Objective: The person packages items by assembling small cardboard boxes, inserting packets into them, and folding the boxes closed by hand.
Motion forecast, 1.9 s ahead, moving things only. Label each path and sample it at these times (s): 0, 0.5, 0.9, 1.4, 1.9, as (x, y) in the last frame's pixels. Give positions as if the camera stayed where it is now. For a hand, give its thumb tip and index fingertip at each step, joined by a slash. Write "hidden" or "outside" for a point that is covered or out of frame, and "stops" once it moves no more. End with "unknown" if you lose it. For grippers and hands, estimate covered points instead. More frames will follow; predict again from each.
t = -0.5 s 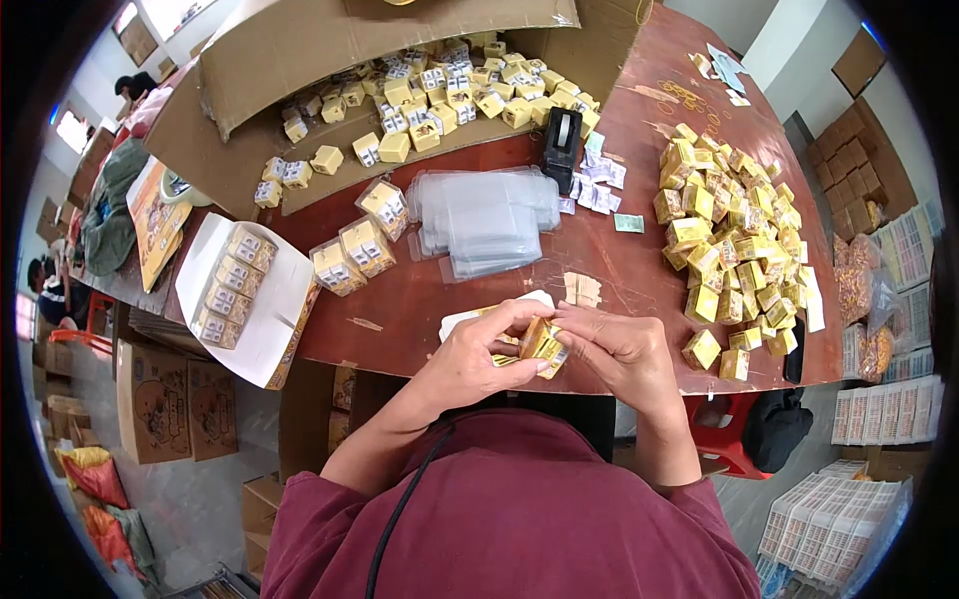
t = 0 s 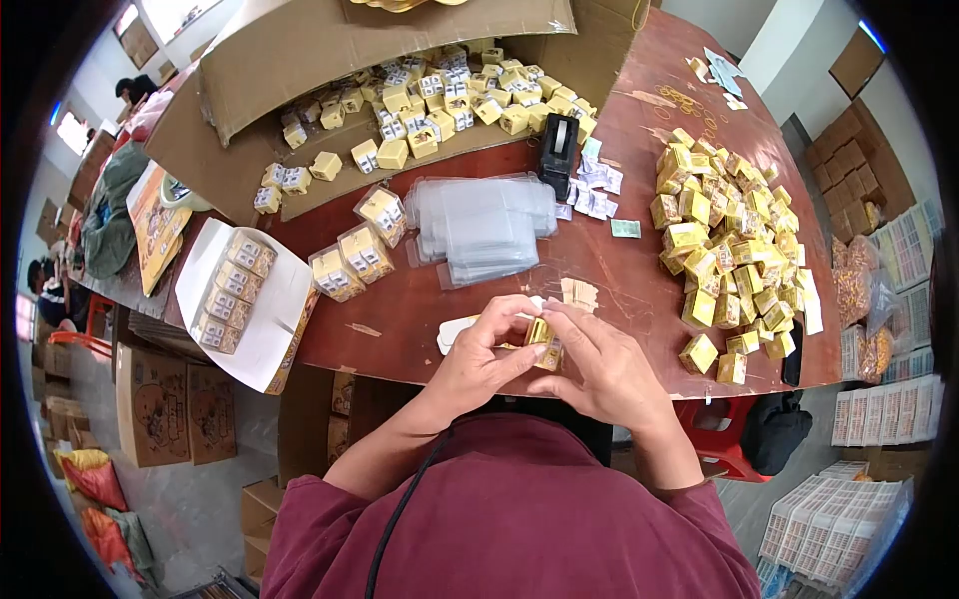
small yellow cardboard box: (536, 331) (740, 231) hidden hidden hidden
yellow and white folding box blank: hidden (512, 326) (509, 306) (533, 322) (535, 346)
bunch of flat yellow box blanks: (539, 355) (513, 342) (504, 353) (503, 354) (505, 361)
left hand: (541, 354)/(539, 303) (513, 363)/(500, 303) (504, 339)/(487, 287) (545, 362)/(518, 300) (546, 375)/(544, 337)
right hand: (541, 370)/(549, 310) (721, 239)/(757, 197) (573, 320)/(578, 290) (541, 371)/(545, 342) (548, 358)/(558, 330)

